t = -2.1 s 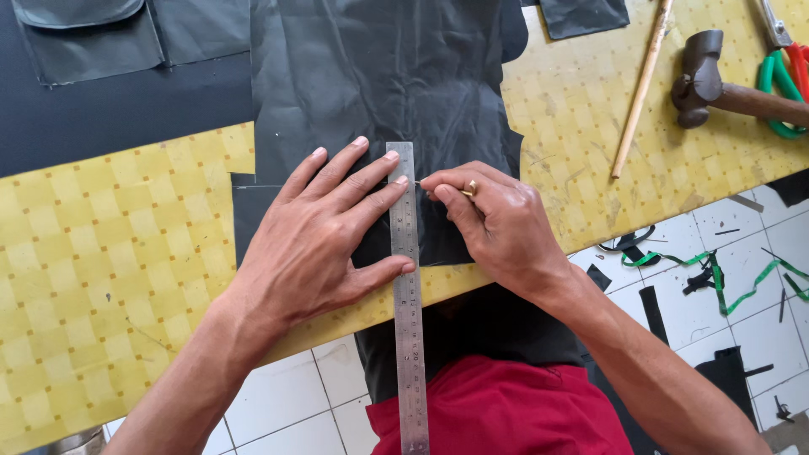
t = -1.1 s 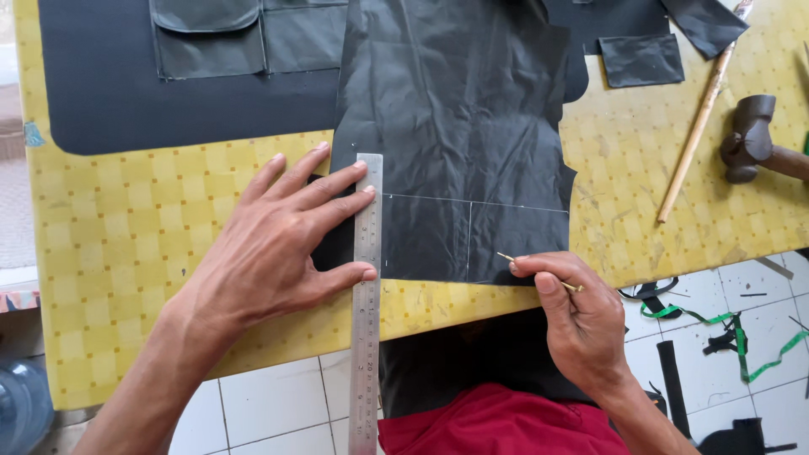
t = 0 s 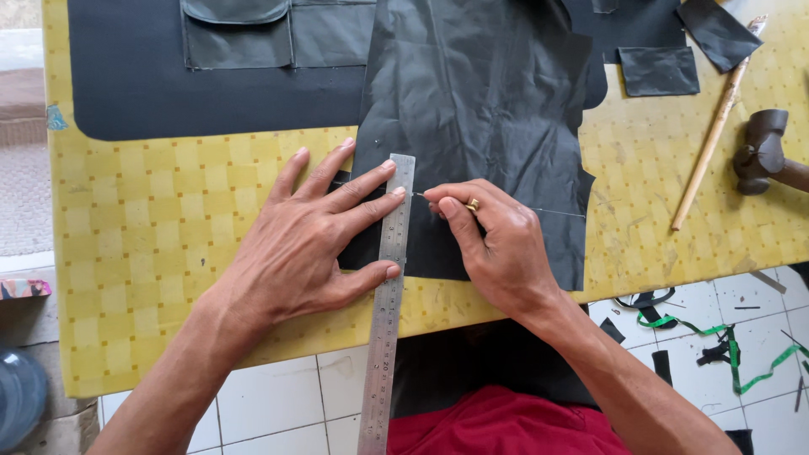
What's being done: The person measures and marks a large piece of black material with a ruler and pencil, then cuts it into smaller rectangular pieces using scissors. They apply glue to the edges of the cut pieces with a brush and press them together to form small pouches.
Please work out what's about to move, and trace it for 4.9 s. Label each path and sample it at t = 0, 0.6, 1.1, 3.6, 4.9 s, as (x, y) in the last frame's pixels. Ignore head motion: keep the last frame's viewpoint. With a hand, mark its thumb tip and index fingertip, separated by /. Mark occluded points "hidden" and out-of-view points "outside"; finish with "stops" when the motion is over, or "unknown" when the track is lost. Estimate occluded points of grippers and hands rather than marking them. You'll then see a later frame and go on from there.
steel ruler: (387, 307) (386, 304) (386, 308) (666, 198) (666, 198)
thin brass marking pen: (453, 201) (443, 196) (446, 336) (693, 138) (693, 138)
large black fabric sheet: (474, 133) (474, 133) (474, 133) (479, 207) (491, 229)
left hand: (397, 269)/(403, 191) (395, 271)/(400, 191) (397, 272)/(400, 192) (485, 351)/(496, 344) (505, 354)/(521, 375)
right hand: (447, 198)/(427, 197) (436, 197)/(421, 196) (424, 340)/(413, 340) unknown

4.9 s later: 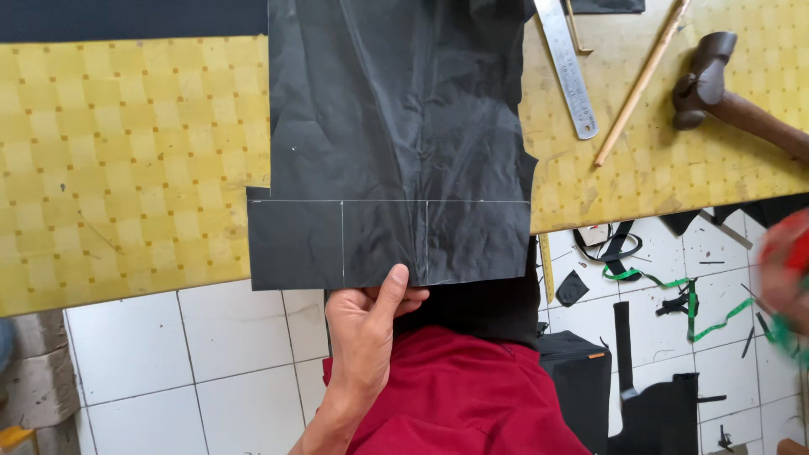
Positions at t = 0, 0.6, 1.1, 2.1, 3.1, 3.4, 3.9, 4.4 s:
large black fabric sheet: (398, 142) (401, 167) (404, 177) (405, 180) (408, 174) stops
scissors with green and red handles: (786, 284) (460, 374) (449, 362) (446, 360) (445, 352) (448, 341) (449, 334) (449, 332)
left hand: (403, 269)/(421, 291) (421, 282)/(428, 289) (427, 289)/(435, 293) (428, 288)/(433, 297) (431, 287)/(436, 296) (431, 290)/(434, 300) (431, 294)/(436, 308) (430, 295)/(433, 314)
right hand: (771, 292)/(764, 236) (474, 411)/(431, 393) (460, 396)/(420, 382) (454, 393)/(419, 383) (448, 382)/(422, 377) (446, 365)/(420, 363) (444, 357)/(423, 358) (445, 356)/(423, 356)

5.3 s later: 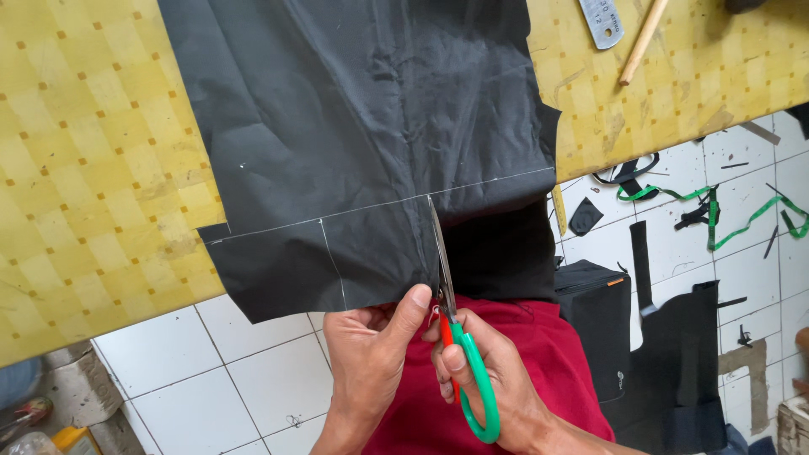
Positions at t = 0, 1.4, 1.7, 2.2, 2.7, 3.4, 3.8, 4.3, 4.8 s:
large black fabric sheet: (369, 152) (367, 127) (363, 113) (351, 91) (341, 95) (340, 97) (336, 93) (335, 90) (258, 98)
scissors with green and red handles: (451, 318) (486, 297) (525, 246) (539, 193) (551, 197) (546, 202) (559, 191) (568, 189) (554, 191)
left hand: (424, 289)/(422, 312) (410, 272)/(414, 269) (415, 275)/(423, 271) (409, 275)/(416, 264) (399, 278)/(406, 265) (395, 278)/(401, 262) (394, 279)/(396, 265) (382, 282)/(386, 265) (376, 301)/(353, 278)
right hand: (445, 347)/(423, 341) (522, 328)/(468, 347) (564, 259)/(543, 302) (562, 203)/(575, 245) (577, 202)/(588, 237) (576, 222)/(588, 245) (578, 213)/(598, 226) (597, 211)/(599, 221) (573, 215)/(589, 221)

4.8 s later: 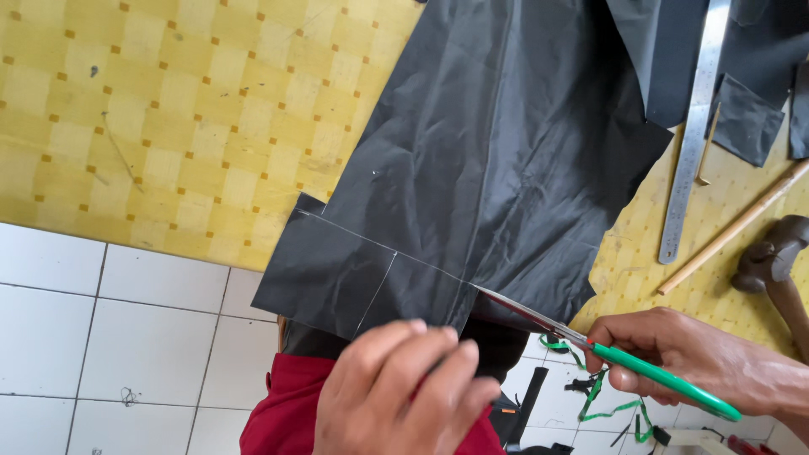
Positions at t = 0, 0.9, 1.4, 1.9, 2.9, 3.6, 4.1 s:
large black fabric sheet: (487, 177) (486, 169) (487, 166) (489, 166) (482, 162) (482, 145) (476, 139)
scissors with green and red handles: (585, 344) (579, 341) (571, 342) (562, 338) (541, 331) (522, 321) (516, 321)
left hand: (500, 387)/(473, 351) (459, 317)/(459, 324) (457, 316)/(458, 323) (458, 323)/(458, 330) (450, 336)/(449, 342) (442, 338)/(443, 351) (334, 296)/(357, 288)
right hand: (598, 373)/(598, 381) (597, 370)/(589, 383) (587, 368)/(582, 384) (576, 375)/(578, 379) (549, 370)/(556, 368) (523, 357)/(544, 365) (519, 354)/(528, 367)

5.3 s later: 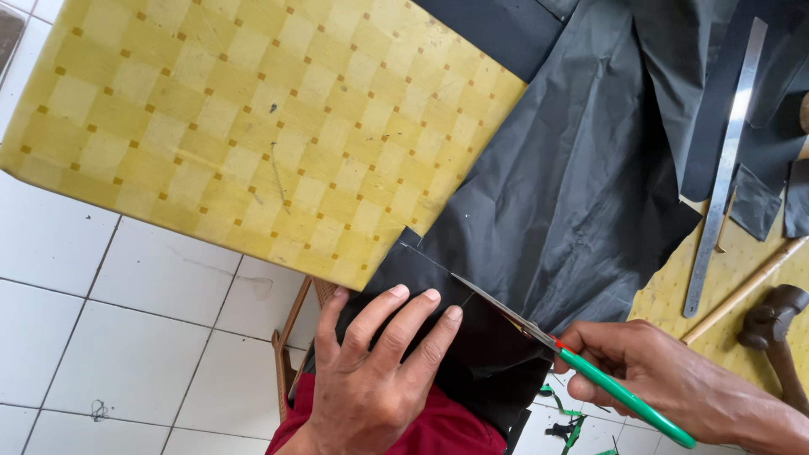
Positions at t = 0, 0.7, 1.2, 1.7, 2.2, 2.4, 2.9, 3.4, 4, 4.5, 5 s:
large black fabric sheet: (571, 196) (572, 194) (574, 192) (572, 186) (571, 183) (571, 185) (571, 184) (578, 178) (635, 136) (635, 136) (588, 120)
scissors with green and red handles: (557, 346) (543, 342) (541, 341) (535, 337) (530, 335) (521, 331) (510, 323) (506, 315) (546, 375) (777, 355) (754, 321)
small black fabric rectangle with a marked line: hidden hidden hidden hidden hidden hidden hidden hidden (421, 392) (648, 333) (672, 273)
left hand: (441, 323)/(458, 313) (439, 333)/(457, 312) (432, 329)/(432, 295) (405, 318)/(430, 293) (407, 325)/(429, 293) (407, 326)/(429, 294) (405, 330)/(430, 294) (404, 327)/(431, 293) (388, 419)/(418, 381) outside outside
right hand: (559, 380)/(569, 382) (539, 373)/(560, 383) (541, 374)/(548, 382) (537, 373)/(552, 379) (530, 371)/(545, 376) (520, 368)/(536, 373) (505, 357)/(527, 370) (503, 347)/(522, 363) outside/(545, 405) (680, 358)/(706, 335) (690, 303)/(703, 293)

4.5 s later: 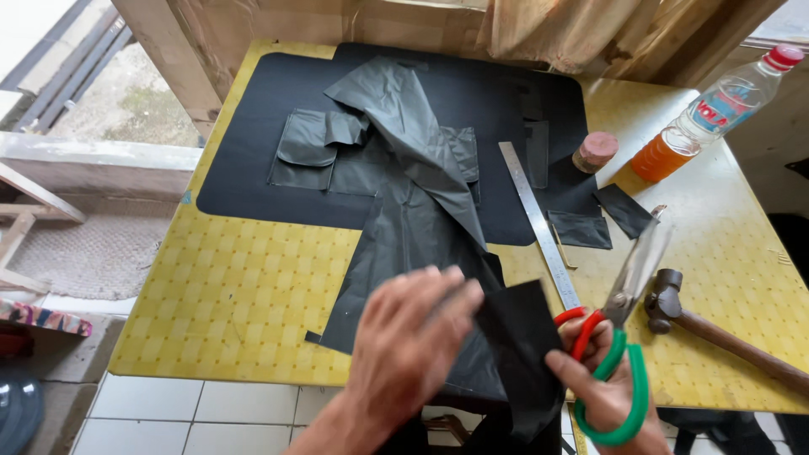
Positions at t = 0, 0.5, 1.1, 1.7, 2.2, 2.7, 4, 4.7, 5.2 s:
large black fabric sheet: (411, 221) (429, 234) (255, 216) (263, 275) (276, 283) (263, 299) (171, 434) (312, 439) (312, 439)
scissors with green and red handles: (611, 322) (615, 308) (623, 310) (636, 299) (582, 292) (516, 300) (501, 272) (486, 271) (537, 286)
small black fabric rectangle with a marked line: (525, 348) (538, 300) (541, 304) (547, 312) (519, 340) (502, 355) (494, 320) (476, 354) (419, 366)
left hand: (468, 316)/(478, 289) (426, 145)/(387, 119) (74, 151)/(104, 155) (135, 211)/(128, 195) (186, 230)/(177, 205) (401, 377)/(361, 309) outside outside/(410, 414) (426, 406)/(415, 372)
right hand: (553, 356)/(564, 331) (559, 315)/(574, 305) (566, 316)/(579, 307) (579, 315)/(587, 302) (546, 323)/(550, 304) (516, 336)/(516, 319) (508, 290)/(509, 279) (489, 318)/(479, 301) (520, 340)/(525, 311)

